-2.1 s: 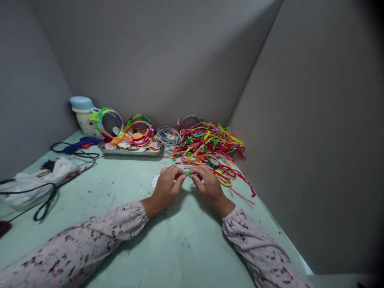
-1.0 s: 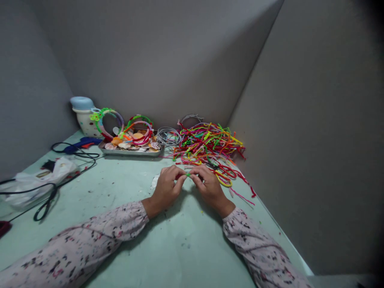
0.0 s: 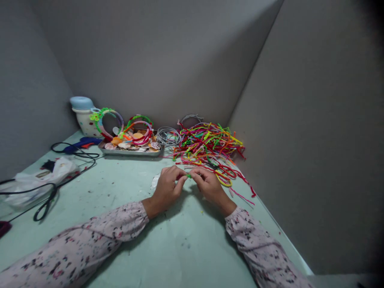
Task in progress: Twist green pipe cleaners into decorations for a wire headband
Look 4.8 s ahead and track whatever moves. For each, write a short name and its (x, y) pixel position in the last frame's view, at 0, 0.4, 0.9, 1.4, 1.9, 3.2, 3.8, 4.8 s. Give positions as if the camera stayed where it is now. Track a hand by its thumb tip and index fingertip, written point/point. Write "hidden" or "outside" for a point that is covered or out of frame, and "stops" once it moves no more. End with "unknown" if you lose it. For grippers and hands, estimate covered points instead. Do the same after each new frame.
left hand: (187, 177)/(187, 179) (187, 177)/(187, 179) (187, 177)/(187, 180) (183, 173)/(186, 170) (181, 172)/(185, 171) (183, 173)/(185, 177) (184, 173)/(184, 180) (182, 175)/(186, 172)
right hand: (192, 174)/(189, 177) (192, 174)/(188, 175) (193, 174)/(188, 174) (198, 171)/(197, 169) (193, 176)/(189, 172) stops

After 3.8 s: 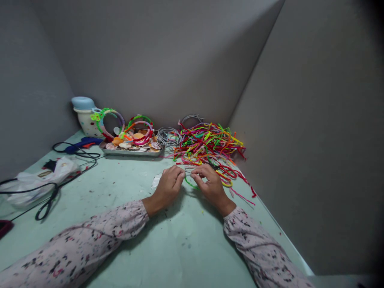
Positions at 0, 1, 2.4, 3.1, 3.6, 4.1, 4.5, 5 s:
green pipe cleaner: (188, 181) (188, 179) (193, 184) (198, 180) (196, 177) (196, 176) (193, 173) (191, 172)

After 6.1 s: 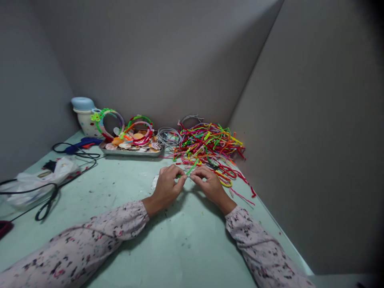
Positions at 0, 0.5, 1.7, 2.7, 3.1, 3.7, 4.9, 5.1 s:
green pipe cleaner: (191, 170) (192, 167) (192, 168) (189, 173) (188, 175) (188, 177) (190, 188) (191, 189)
right hand: (191, 176)/(192, 178) (196, 173)/(195, 169) (193, 176)/(190, 174) (191, 177)/(189, 175) stops

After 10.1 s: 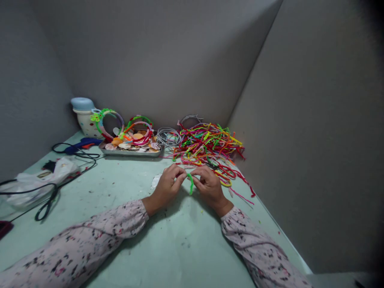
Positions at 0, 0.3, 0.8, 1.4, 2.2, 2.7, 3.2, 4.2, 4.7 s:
green pipe cleaner: (192, 183) (191, 181) (191, 174) (191, 169) (188, 165) stops

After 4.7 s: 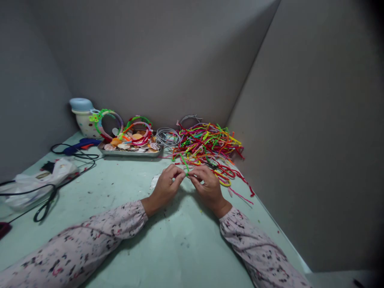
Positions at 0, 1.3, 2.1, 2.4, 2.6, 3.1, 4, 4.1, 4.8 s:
green pipe cleaner: (187, 166) (184, 170) (187, 174) (188, 175) (188, 175) (187, 179) (185, 176) (185, 176) (185, 179)

